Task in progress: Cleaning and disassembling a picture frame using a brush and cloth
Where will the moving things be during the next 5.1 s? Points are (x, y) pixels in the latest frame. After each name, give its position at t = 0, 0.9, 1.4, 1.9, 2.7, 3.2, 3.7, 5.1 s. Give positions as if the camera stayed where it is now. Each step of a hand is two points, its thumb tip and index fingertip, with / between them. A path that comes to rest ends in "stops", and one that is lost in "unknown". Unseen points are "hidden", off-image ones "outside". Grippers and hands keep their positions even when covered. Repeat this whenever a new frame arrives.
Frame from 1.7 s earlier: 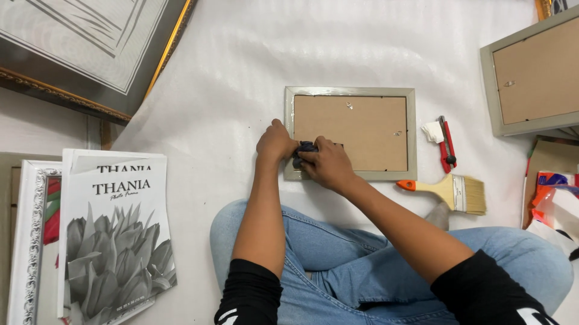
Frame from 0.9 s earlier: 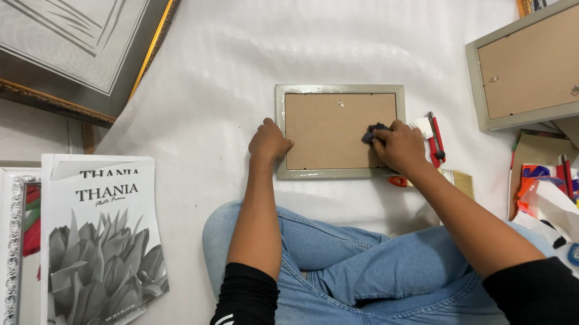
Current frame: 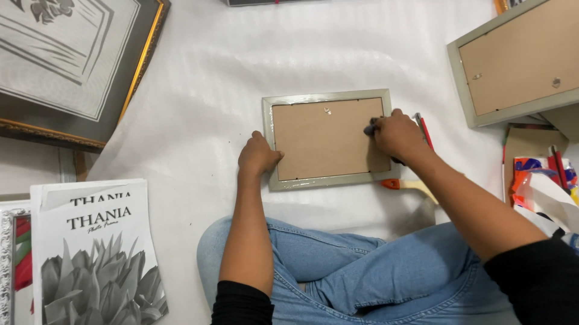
dark grey cloth: (373, 128) (454, 161) stops
red utility knife: (424, 133) (424, 133) (424, 133) (421, 139) (449, 105) (408, 130) (397, 134) (389, 132)
small grey-green picture frame: (327, 139) (343, 142) (348, 138) (348, 138) (348, 138) (327, 139) stops
left hand: (278, 156)/(261, 144) (328, 154)/(323, 138) (408, 134)/(410, 130) (414, 126)/(403, 113) (422, 96)/(412, 93) (283, 148)/(264, 134) (267, 134)/(252, 129) (263, 147)/(254, 128)
right hand: (379, 131)/(378, 128) (398, 151)/(391, 138) (458, 103)/(453, 100) (469, 99)/(458, 97) (430, 111)/(425, 102) (390, 131)/(401, 137) (385, 134)/(396, 137) (367, 134)/(387, 138)

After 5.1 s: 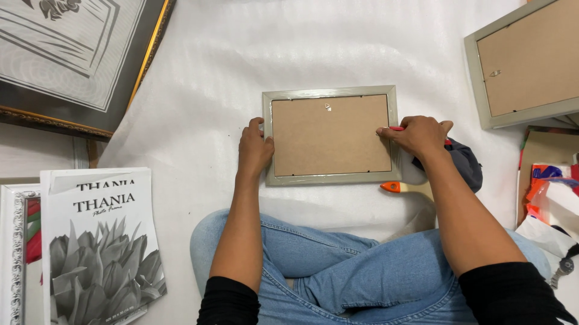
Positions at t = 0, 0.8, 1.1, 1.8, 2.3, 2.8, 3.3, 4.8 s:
red utility knife: (399, 130) (399, 129) (399, 130) (399, 130) (397, 130) (398, 130) (395, 129) (447, 144)
left hand: (269, 140)/(262, 121) (305, 177)/(269, 122) (325, 174)/(315, 130) (369, 183)/(366, 168) (369, 183)/(366, 171) (360, 184)/(354, 160) (291, 185)/(289, 170) (302, 179)/(267, 133)

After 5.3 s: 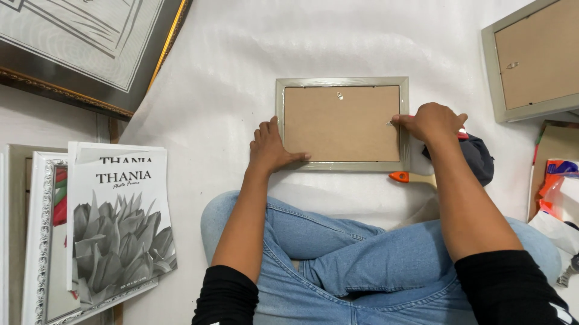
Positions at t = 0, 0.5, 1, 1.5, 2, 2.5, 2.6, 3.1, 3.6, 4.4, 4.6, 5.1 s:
red utility knife: (459, 135) (386, 91) (382, 90) (369, 84) (315, 87) (312, 82) (314, 84) (425, 122) (420, 123) (415, 121) (416, 121) (420, 117)
small grey-green picture frame: (342, 124) (335, 121) (325, 119) (316, 121) (309, 118) (306, 118) (308, 119) (326, 123) (343, 121) stops
left hand: (309, 157)/(274, 119) (291, 117)/(269, 104) (292, 116)/(270, 104) (292, 116)/(271, 103) (274, 116)/(264, 103) (275, 116)/(265, 102) (276, 115)/(265, 102) (289, 114)/(271, 101) (287, 115)/(271, 103) (285, 121)/(277, 105) stops
right hand: (396, 118)/(419, 125) (383, 101)/(383, 82) (385, 91)/(382, 82) (355, 93)/(364, 71) (316, 92)/(314, 81) (313, 87)/(314, 80) (317, 89)/(315, 75) (422, 129)/(424, 113) (416, 124)/(424, 122) (397, 121)/(417, 122) (396, 119)/(416, 125) (398, 116)/(415, 123)

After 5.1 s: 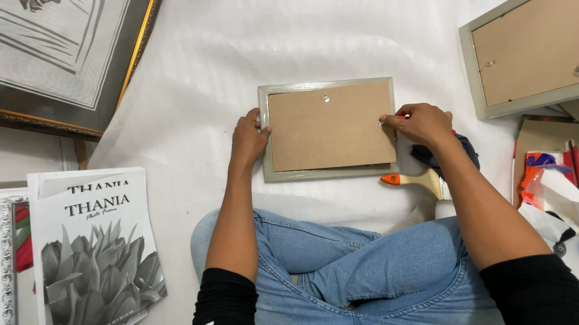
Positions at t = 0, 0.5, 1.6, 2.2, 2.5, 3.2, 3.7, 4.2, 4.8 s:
red utility knife: (403, 118) (401, 123) (418, 127) (420, 130) (421, 131) (430, 152) (420, 160) (426, 158) (424, 163)
small grey-green picture frame: (328, 130) (329, 129) (341, 128) (341, 128) (341, 128) (341, 128) (336, 142) (331, 151) (327, 145)
brown backing board: (332, 125) (333, 124) (336, 82) (248, 28) (273, 14) (286, 29) stops
left hand: (268, 130)/(257, 112) (268, 129)/(257, 112) (273, 112)/(272, 113) (237, 84)/(236, 75) (233, 54)/(233, 44) (267, 98)/(242, 87) (272, 147)/(252, 145) (301, 178)/(285, 140) (300, 178)/(293, 173)
right hand: (381, 119)/(398, 125) (386, 134)/(398, 124) (403, 93)/(406, 85) (410, 84)/(410, 81) (408, 85)/(406, 83) (409, 114)/(409, 110) (400, 139)/(401, 141) (395, 133)/(407, 125) (409, 143)/(420, 135)

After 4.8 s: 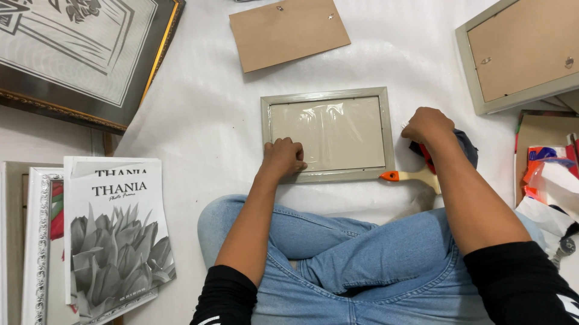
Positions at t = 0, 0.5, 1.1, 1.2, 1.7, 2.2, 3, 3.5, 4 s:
red utility knife: (425, 153) (425, 139) stops
clear plastic sheet: (327, 135) (325, 135) (326, 131) (326, 130) (325, 117) (328, 103) (333, 60) (329, 71) (330, 64)
left hand: (304, 166)/(298, 162) (303, 144)/(299, 142) (296, 161)/(291, 159) (297, 159)/(293, 159) (297, 128)/(292, 130) (303, 107)/(299, 92) (310, 90)/(288, 54) (334, 108)/(330, 92) (312, 81)/(311, 51)
right hand: (409, 132)/(421, 125) (355, 157)/(358, 142) (345, 164)/(353, 153) (346, 162)/(353, 154) (358, 127)/(359, 124) (364, 99)/(365, 95) (381, 102)/(382, 79) (372, 120)/(366, 109) (367, 121)/(363, 110)

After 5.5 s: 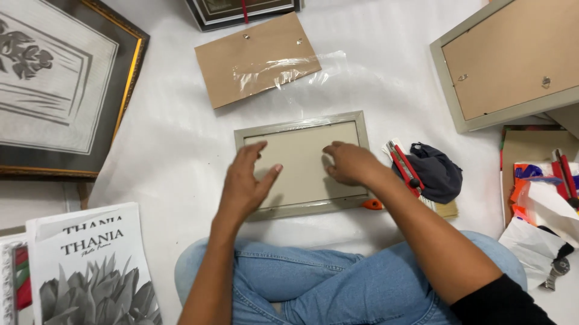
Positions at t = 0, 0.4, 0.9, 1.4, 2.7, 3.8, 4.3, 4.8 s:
cream paper sheet: (303, 164) (303, 164) (303, 164) (303, 164) (308, 162) (311, 158) (314, 155) (310, 150)
left hand: (279, 169)/(266, 145) (298, 191)/(262, 171) (319, 197)/(269, 167) (317, 198)/(271, 164) (318, 195)/(267, 168) (306, 194)/(271, 166) (277, 192)/(267, 172) (239, 174)/(234, 162)
right hand: (330, 168)/(327, 151) (358, 166)/(361, 153) (353, 193)/(354, 175) (386, 192)/(388, 175) (341, 192)/(346, 164) (345, 201)/(344, 162) (363, 146)/(374, 145) (376, 137)/(376, 122)

